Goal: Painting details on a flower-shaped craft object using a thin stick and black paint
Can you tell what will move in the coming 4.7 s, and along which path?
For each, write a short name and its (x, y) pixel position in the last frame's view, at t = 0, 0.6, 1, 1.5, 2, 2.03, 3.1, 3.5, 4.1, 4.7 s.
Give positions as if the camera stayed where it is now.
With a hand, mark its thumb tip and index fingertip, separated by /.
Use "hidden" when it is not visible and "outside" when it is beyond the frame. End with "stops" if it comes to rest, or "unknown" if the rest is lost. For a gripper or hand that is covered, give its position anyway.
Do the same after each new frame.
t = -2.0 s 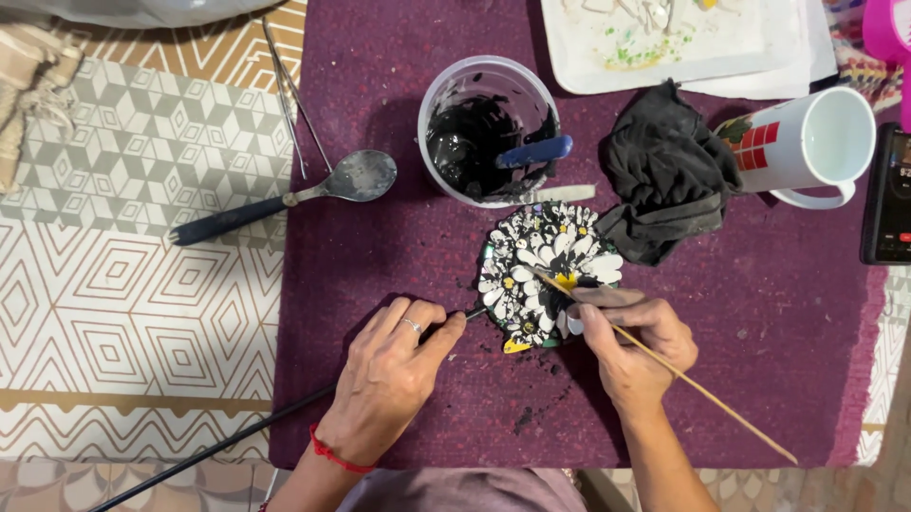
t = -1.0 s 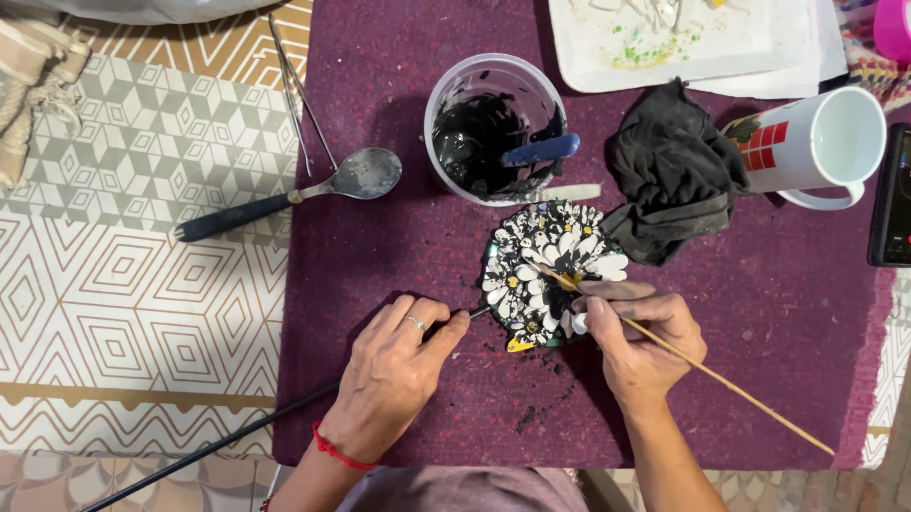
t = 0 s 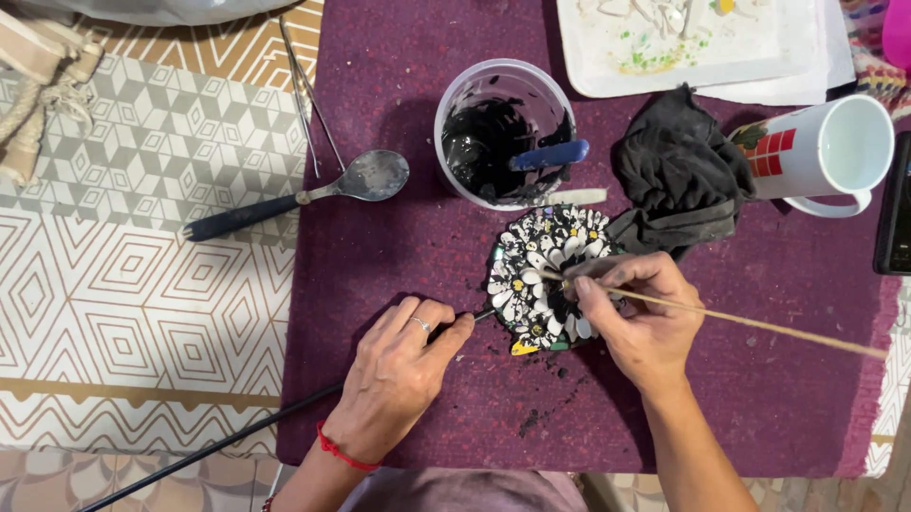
thin wooden stick: (715, 314) (693, 344) (691, 346) (692, 337) (691, 345) (693, 344) (694, 362) (591, 405) (676, 392) (684, 368)
left hand: (449, 326)/(470, 316) (451, 323)/(469, 316) (452, 325)/(469, 318) (451, 322)/(468, 317) (454, 324)/(468, 317) (457, 324)/(468, 312) (466, 313)/(433, 248) (468, 312)/(438, 248) stops
right hand: (579, 282)/(610, 286) (567, 301)/(595, 310) (569, 302)/(593, 307) (566, 296)/(592, 305) (565, 300)/(591, 308) (568, 298)/(593, 307) (564, 308)/(597, 323) (536, 347)/(550, 363) (556, 328)/(587, 349) (550, 304)/(569, 312)

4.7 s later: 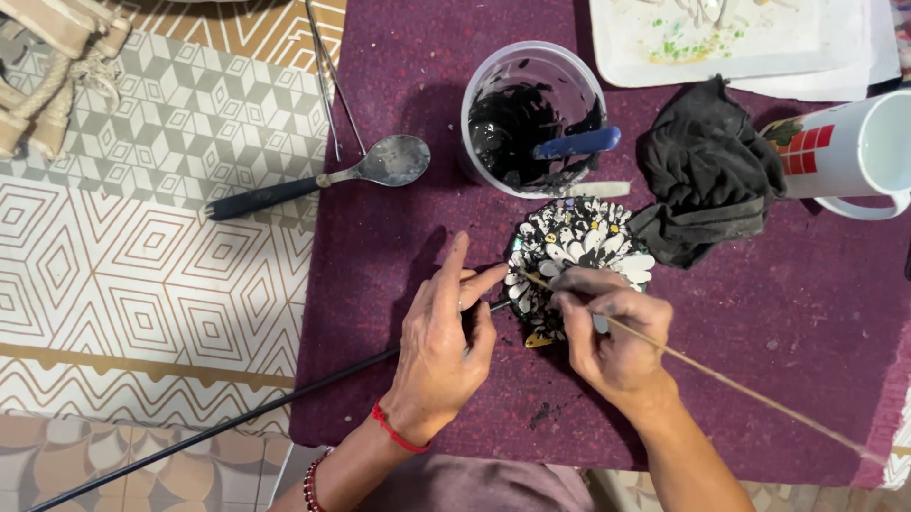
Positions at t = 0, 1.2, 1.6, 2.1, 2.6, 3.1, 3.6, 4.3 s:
thin wooden stick: (703, 368) (712, 349) (705, 377) (688, 394) (664, 411) (715, 423) (766, 369) (736, 275)
left hand: (484, 305)/(462, 239) (484, 307)/(464, 241) (484, 306)/(466, 241) (483, 304)/(470, 242) (482, 303)/(471, 243) (483, 300)/(482, 248) (514, 309)/(523, 289) (508, 309)/(514, 283)
right hand: (566, 299)/(586, 307) (574, 299)/(612, 316) (574, 305)/(610, 324) (580, 308)/(592, 324) (567, 317)/(572, 317) (648, 349)/(636, 348) (697, 331)/(724, 350) (722, 264)/(699, 240)

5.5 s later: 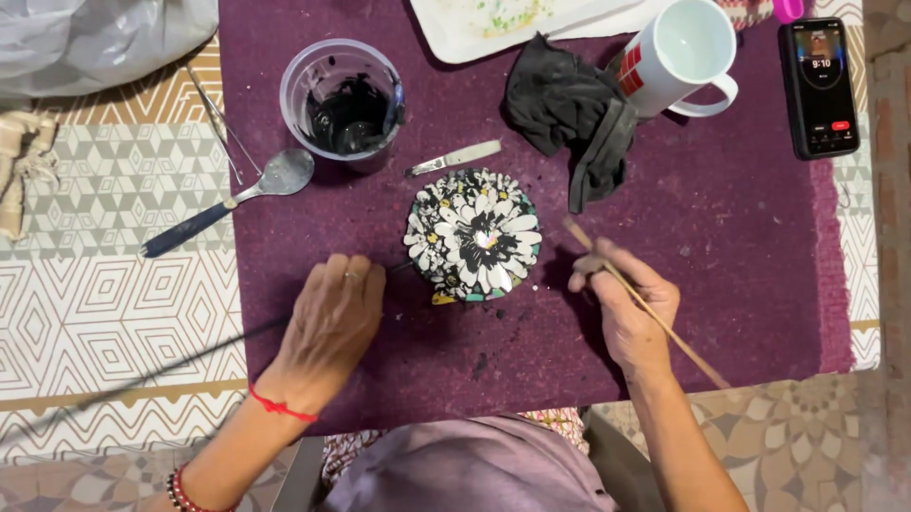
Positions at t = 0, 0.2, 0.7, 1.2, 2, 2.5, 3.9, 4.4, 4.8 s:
thin wooden stick: (646, 306) (655, 289) (647, 248) (638, 285) (632, 279) stops
left hand: (368, 291)/(371, 282) (366, 272)/(367, 278) (467, 333)/(444, 186) (466, 330)/(442, 189) (476, 330)/(442, 186) stops
right hand: (596, 277)/(602, 242) (575, 278)/(579, 271) (573, 263)/(573, 259) (561, 275)/(588, 278) stops

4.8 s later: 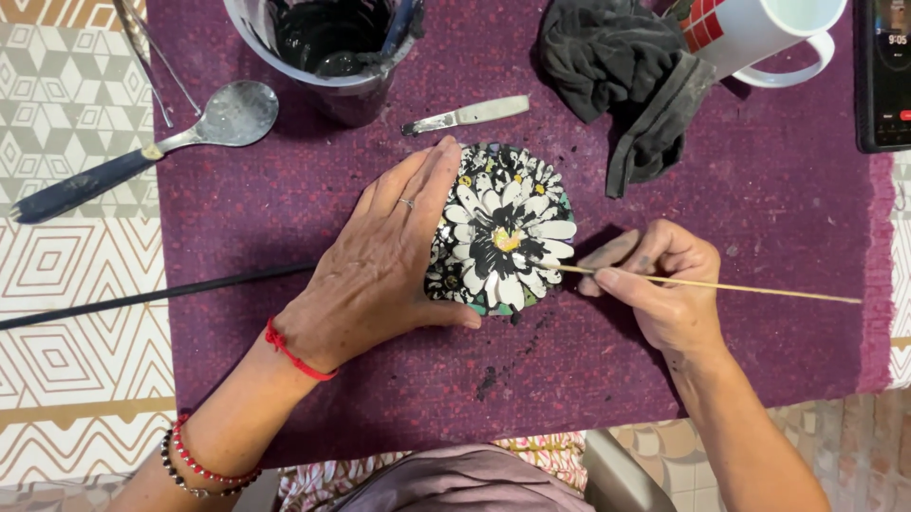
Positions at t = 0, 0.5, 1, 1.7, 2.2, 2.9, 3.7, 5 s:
thin wooden stick: (700, 283) (701, 283) (702, 287) (710, 284) (707, 288) (692, 295) (694, 295) (680, 298)
right hand: (600, 274)/(637, 280) (596, 274)/(635, 280) (596, 278)/(630, 285) (602, 268)/(642, 278) (601, 275)/(642, 284) (590, 286)/(626, 292) (589, 276)/(627, 287) (576, 292)/(610, 297)

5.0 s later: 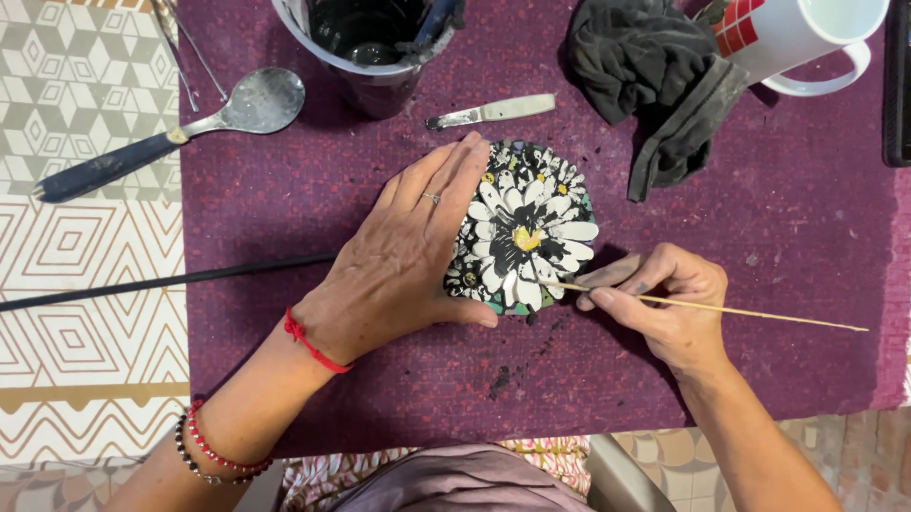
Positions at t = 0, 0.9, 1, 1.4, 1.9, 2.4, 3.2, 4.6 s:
thin wooden stick: (703, 306) (702, 306) (703, 305) (696, 310) (700, 308) (682, 319) (637, 369) (622, 371)
right hand: (595, 295)/(631, 301) (596, 285)/(630, 294) (602, 284)/(637, 293) (592, 289)/(624, 294) (599, 284)/(635, 293) (581, 299)/(612, 296) (588, 326)/(599, 328) (576, 335)/(589, 339)

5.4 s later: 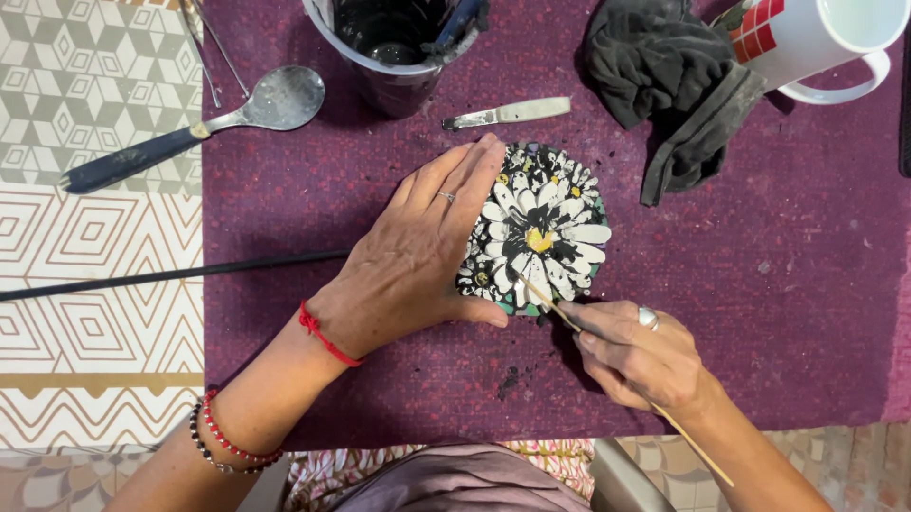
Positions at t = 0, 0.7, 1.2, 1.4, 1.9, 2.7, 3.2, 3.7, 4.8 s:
thin wooden stick: (626, 378) (630, 374) (623, 384) (625, 385) (631, 386) (657, 362) (652, 356) (666, 385) (599, 395)
left hand: (502, 338)/(496, 152) (501, 337)/(495, 151) (516, 303)/(489, 137) (521, 307)/(510, 146) (516, 294)/(486, 289) outside (439, 13)/outside outside (415, 241)/(434, 238)
right hand: (580, 349)/(593, 346) (584, 337)/(595, 339) (577, 360)/(584, 350) (573, 360)/(579, 352) (584, 351)/(603, 359) (618, 315)/(635, 322) (613, 309)/(632, 318) (594, 319)/(619, 325) (568, 339)/(585, 353)

